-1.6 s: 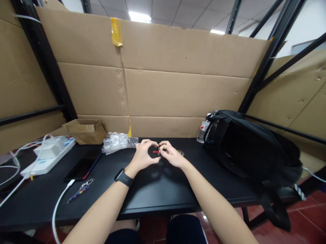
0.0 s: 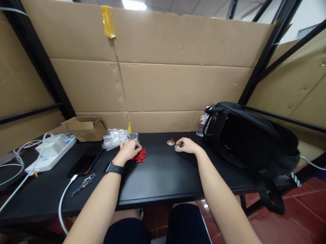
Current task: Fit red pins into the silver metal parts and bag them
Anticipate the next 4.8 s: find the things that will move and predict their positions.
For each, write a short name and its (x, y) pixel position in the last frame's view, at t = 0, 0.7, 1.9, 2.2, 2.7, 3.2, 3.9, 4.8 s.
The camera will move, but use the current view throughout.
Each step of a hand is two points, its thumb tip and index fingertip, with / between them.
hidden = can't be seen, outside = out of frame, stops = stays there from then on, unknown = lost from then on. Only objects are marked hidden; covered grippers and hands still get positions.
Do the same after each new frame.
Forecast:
silver metal disc: (178, 147) (175, 142) (157, 141) stops
left hand: (141, 148)/(142, 150) (141, 145)/(142, 148) (155, 142)/(156, 144) stops
right hand: (177, 151)/(176, 147) (174, 146)/(174, 139) (156, 149)/(160, 138) (156, 149)/(159, 140) (157, 150)/(161, 141) (157, 149)/(161, 142) (157, 149)/(161, 142) (160, 141)/(158, 142)

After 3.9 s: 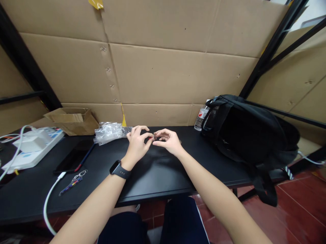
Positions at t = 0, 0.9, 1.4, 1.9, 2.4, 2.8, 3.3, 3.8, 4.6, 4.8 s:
silver metal disc: (168, 137) (168, 137) (168, 137) (168, 137) (168, 137) (168, 137) (168, 137) (168, 137) (161, 134) (161, 128)
silver metal disc: (154, 137) (155, 137) (156, 138) (161, 143) (162, 145) (162, 145) (163, 146) (164, 146) (158, 134) (156, 131)
small clear plastic bag: hidden hidden hidden (129, 132) (128, 133) (151, 132) (152, 130) (152, 130) hidden hidden
red pin: hidden (156, 137) (160, 139) (163, 141) (162, 143) (162, 143) (163, 144) (160, 139) (154, 131) (153, 129)
left hand: (151, 138)/(152, 138) (152, 137)/(153, 137) (155, 138)/(154, 132) (154, 146)/(156, 140) (125, 136)/(125, 135) (150, 135)/(151, 137) (164, 144)/(166, 146) (165, 144)/(165, 146) (154, 132)/(155, 134) (153, 129)/(153, 130)
right hand: (154, 145)/(158, 137) (158, 136)/(155, 136) (157, 138)/(157, 141) (163, 139)/(163, 141) (166, 138)/(166, 137) (174, 134)/(173, 130) (172, 136)/(168, 137) (171, 135)/(170, 138) (163, 132)/(163, 135) (162, 128)/(162, 130)

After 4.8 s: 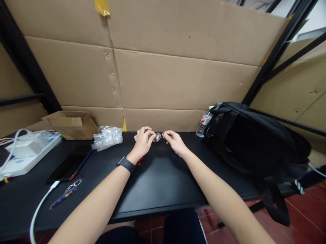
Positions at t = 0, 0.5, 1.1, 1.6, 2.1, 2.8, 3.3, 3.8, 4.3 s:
silver metal disc: (162, 135) (161, 138) (169, 134) (167, 144) (162, 146) (158, 144) (158, 144) (159, 143) hidden
silver metal disc: (157, 137) (159, 138) (168, 134) (167, 145) (162, 147) (158, 145) (157, 144) (158, 144) hidden
small clear plastic bag: hidden hidden (153, 138) (154, 141) (155, 142) (158, 147) stops
red pin: (154, 136) (155, 136) (167, 133) hidden hidden hidden hidden hidden hidden
left hand: (154, 135)/(155, 136) (157, 136)/(157, 137) (155, 150)/(157, 145) (155, 154)/(161, 152) (153, 155)/(161, 153) (153, 153)/(159, 157) (153, 146)/(153, 147) (150, 144)/(154, 138) (152, 146)/(154, 146)
right hand: (164, 135)/(164, 136) (161, 138)/(163, 135) (170, 132)/(169, 128) (166, 150)/(162, 140) (164, 150)/(164, 146) (160, 146)/(160, 142) (163, 145)/(162, 146) (165, 143)/(160, 137) (162, 146)/(159, 145)

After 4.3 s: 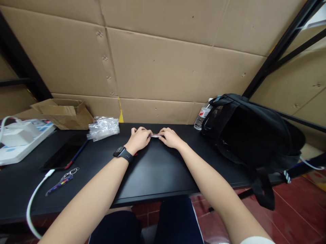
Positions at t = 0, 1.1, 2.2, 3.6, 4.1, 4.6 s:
silver metal disc: hidden hidden (175, 141) (157, 129) stops
small clear plastic bag: (155, 136) (134, 128) (127, 124) stops
left hand: (149, 137)/(152, 137) (139, 133)/(139, 133) (133, 143)/(132, 142) (155, 130)/(156, 130) stops
right hand: (160, 138)/(156, 136) (166, 132)/(164, 130) (174, 145)/(175, 141) (157, 138)/(159, 124) (156, 138)/(158, 125) (155, 137)/(158, 126)

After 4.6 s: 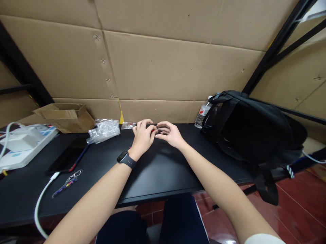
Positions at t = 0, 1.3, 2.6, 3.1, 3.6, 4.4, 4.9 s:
silver metal disc: (157, 129) (161, 131) (163, 139) stops
silver metal disc: hidden hidden (176, 140) (176, 140) (164, 129) (159, 128) (158, 129)
red pin: (155, 129) hidden (164, 138) stops
red pin: hidden hidden hidden (151, 136) (155, 131) stops
left hand: (155, 131)/(156, 131) (160, 134)/(160, 131) (140, 143)/(141, 144) (150, 138)/(151, 136) (155, 131)/(156, 132) stops
right hand: (156, 137)/(158, 126) (162, 132)/(161, 134) (178, 145)/(173, 137) (178, 146)/(174, 138) (165, 136)/(163, 125) (159, 138)/(160, 125) (159, 137)/(160, 131)

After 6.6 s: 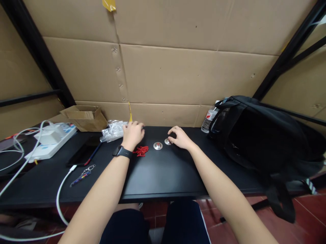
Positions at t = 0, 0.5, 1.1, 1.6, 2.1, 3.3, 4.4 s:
silver metal disc: (168, 142) (168, 142) (168, 142) (168, 143) (169, 142) (164, 134) (172, 138)
silver metal disc: (158, 146) (158, 146) (158, 146) (160, 146) (160, 143) (163, 134) (171, 140)
small clear plastic bag: hidden (117, 127) (157, 131) (157, 132) (157, 132) (157, 132) (160, 137)
red pin: (169, 140) (169, 140) (170, 140) (170, 140) (170, 140) (167, 134) (172, 138)
red pin: (158, 144) (158, 144) (158, 144) (159, 144) (160, 142) (160, 134) hidden
left hand: (144, 130)/(145, 128) (112, 131)/(112, 127) (160, 136)/(163, 135) (158, 143)/(159, 147) (158, 141)/(161, 143) (160, 132)/(158, 129) (161, 148)/(165, 145)
right hand: (169, 138)/(168, 135) (171, 138)/(170, 135) (170, 142)/(167, 138) (172, 142)/(169, 142) (171, 141)/(170, 142) (166, 133)/(164, 128) (170, 144)/(168, 139)

